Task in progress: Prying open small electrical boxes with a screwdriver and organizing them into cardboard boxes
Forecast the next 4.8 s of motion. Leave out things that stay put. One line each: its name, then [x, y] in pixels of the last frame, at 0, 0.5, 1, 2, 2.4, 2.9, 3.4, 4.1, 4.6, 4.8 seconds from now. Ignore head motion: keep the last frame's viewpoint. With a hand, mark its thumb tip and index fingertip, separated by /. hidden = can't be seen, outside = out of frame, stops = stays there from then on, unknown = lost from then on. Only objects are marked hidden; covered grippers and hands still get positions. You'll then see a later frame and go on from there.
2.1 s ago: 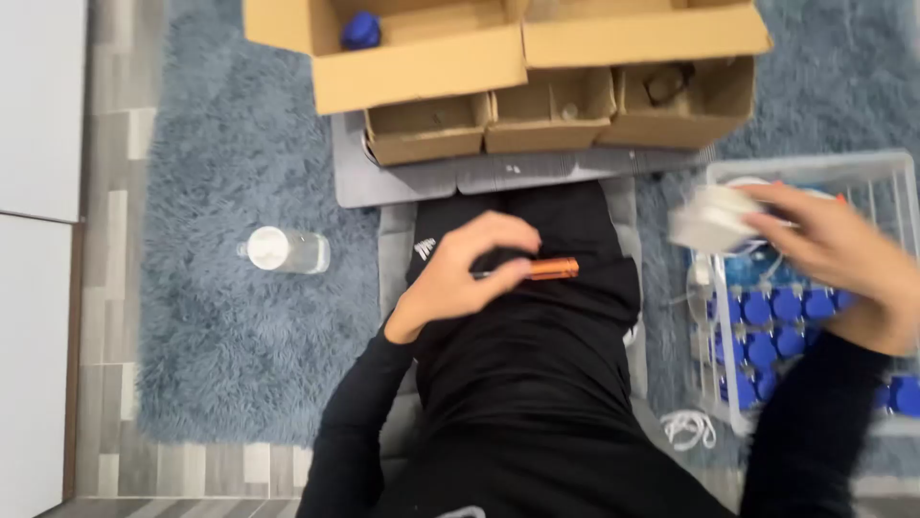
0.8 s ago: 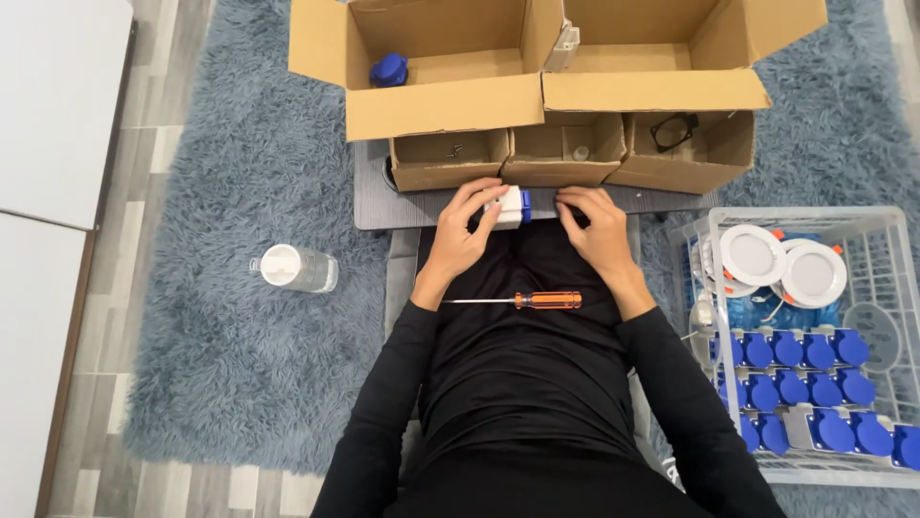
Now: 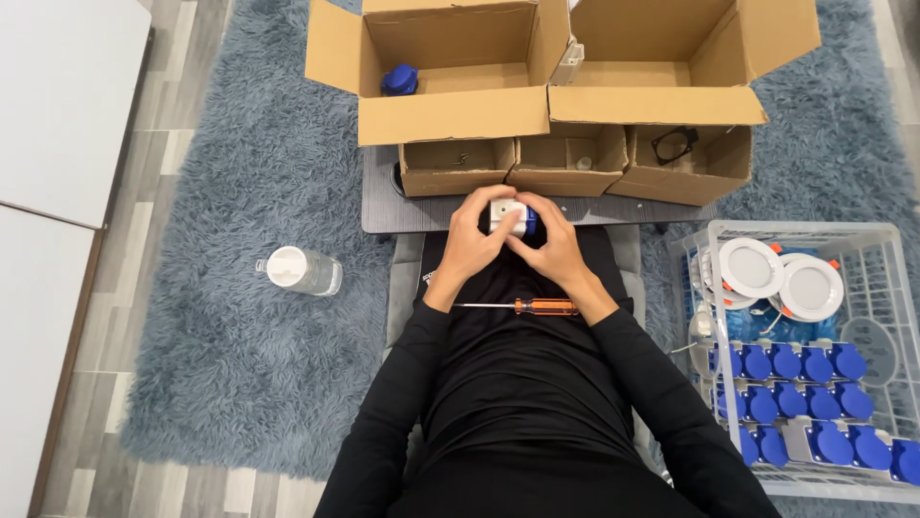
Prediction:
orange-handled screwdriver: [516, 305] [516, 305] [516, 305] [516, 305] [516, 305] [516, 305] [516, 305] [522, 300] [618, 251] [620, 243]
left hand: [521, 214]/[513, 197] [525, 210]/[499, 208] [515, 216]/[509, 205] [504, 217]/[512, 202] [521, 213]/[520, 201] [583, 142]/[571, 134] [540, 229]/[537, 196] [530, 230]/[530, 202] stops
right hand: [502, 234]/[518, 197] [502, 235]/[518, 197] [503, 235]/[519, 197] [504, 234]/[519, 196] [504, 234]/[519, 197] [503, 232]/[523, 195] [509, 237]/[523, 196] [550, 311]/[545, 291] [673, 253]/[669, 244] [674, 248]/[669, 240]

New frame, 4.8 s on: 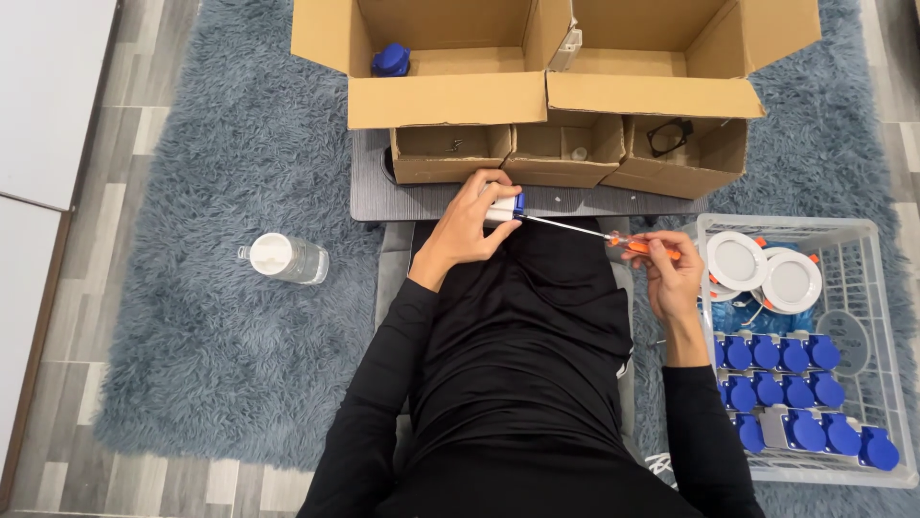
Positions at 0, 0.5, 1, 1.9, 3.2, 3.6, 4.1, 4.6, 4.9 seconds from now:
right hand: [658, 242]/[653, 233] [655, 241]/[651, 235] [657, 240]/[648, 233] [651, 232]/[626, 240] [638, 245]/[641, 229] [639, 237]/[632, 229] [641, 237]/[632, 236] [645, 235]/[631, 235] [634, 253]/[643, 232]

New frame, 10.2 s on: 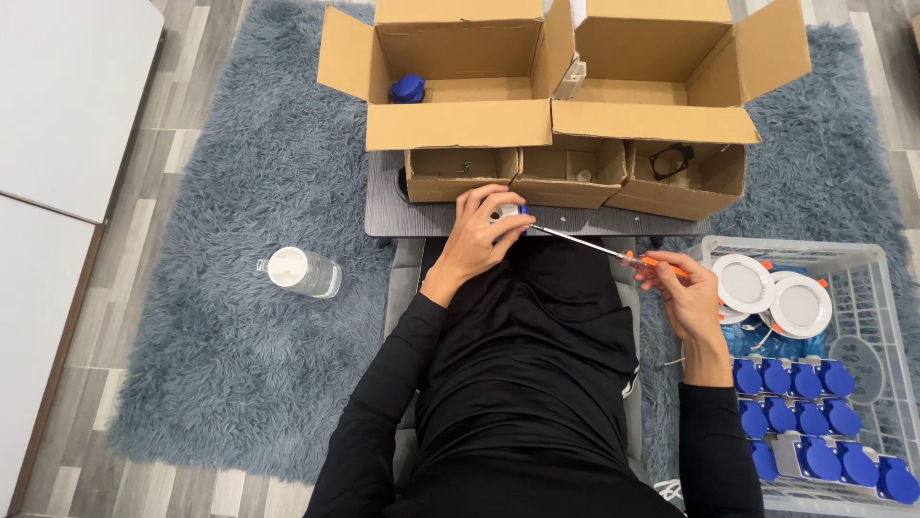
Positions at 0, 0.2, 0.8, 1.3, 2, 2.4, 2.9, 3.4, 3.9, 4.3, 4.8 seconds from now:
left hand: [527, 225]/[533, 219] [525, 218]/[528, 214] [469, 163]/[464, 159] [518, 240]/[512, 197] [504, 246]/[521, 225] [519, 236]/[516, 229] stops
right hand: [660, 262]/[651, 251] [664, 262]/[653, 251] [672, 264]/[660, 249] [658, 269]/[652, 246] [665, 258]/[654, 249] [658, 259]/[646, 251] [655, 259]/[643, 251] [651, 257]/[634, 256] [639, 262]/[631, 249] [632, 270]/[633, 244] [632, 271]/[634, 254]

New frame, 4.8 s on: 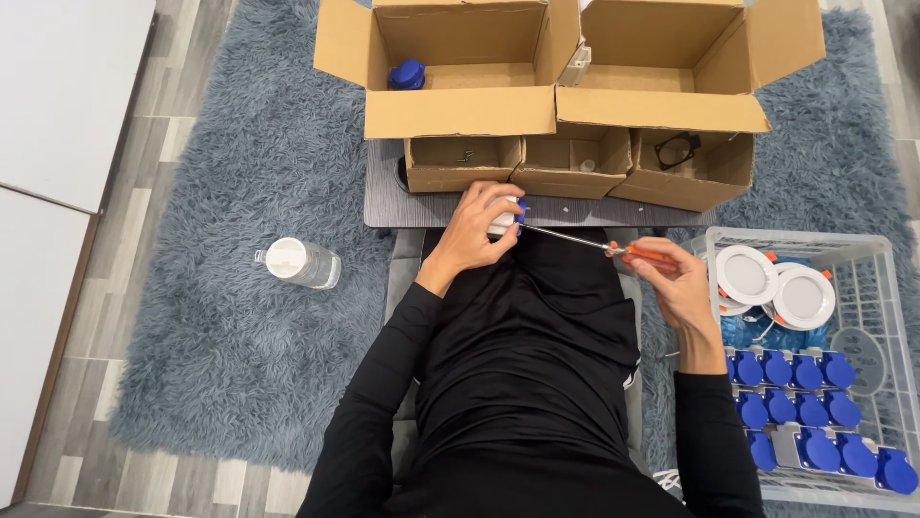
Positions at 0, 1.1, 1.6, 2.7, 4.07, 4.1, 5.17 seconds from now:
right hand: [634, 261]/[637, 244] [642, 252]/[638, 241] [643, 246]/[632, 249] [641, 248]/[639, 233] [650, 238]/[642, 232] [649, 239]/[643, 231] [652, 232]/[641, 229]

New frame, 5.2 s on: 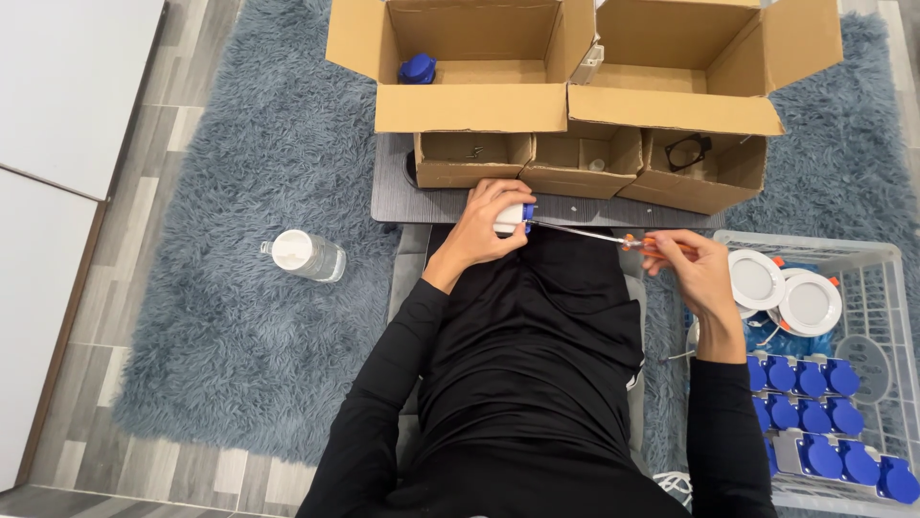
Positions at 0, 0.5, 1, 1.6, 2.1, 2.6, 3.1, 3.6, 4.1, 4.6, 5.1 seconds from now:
orange-handled screwdriver: [620, 240] [619, 238] [621, 236] [621, 236] [621, 237] [627, 237] [629, 232] [634, 225] [624, 222] [622, 231] [619, 234]
left hand: [525, 230]/[535, 200] [525, 229]/[535, 200] [526, 230]/[534, 201] [526, 229]/[534, 201] [526, 229]/[534, 202] [531, 224]/[535, 203] [529, 203]/[531, 198] [497, 177]/[494, 174] [530, 228]/[525, 181] [529, 234]/[529, 211] [527, 226]/[525, 216]
right hand: [660, 234]/[650, 230] [658, 236]/[649, 231] [653, 247]/[658, 229] [656, 244]/[659, 226] [655, 244]/[656, 230] [657, 251]/[664, 236] [667, 247]/[671, 234] [672, 243]/[674, 229] [677, 238]/[671, 225] [685, 232]/[674, 225] [676, 235]/[666, 229]

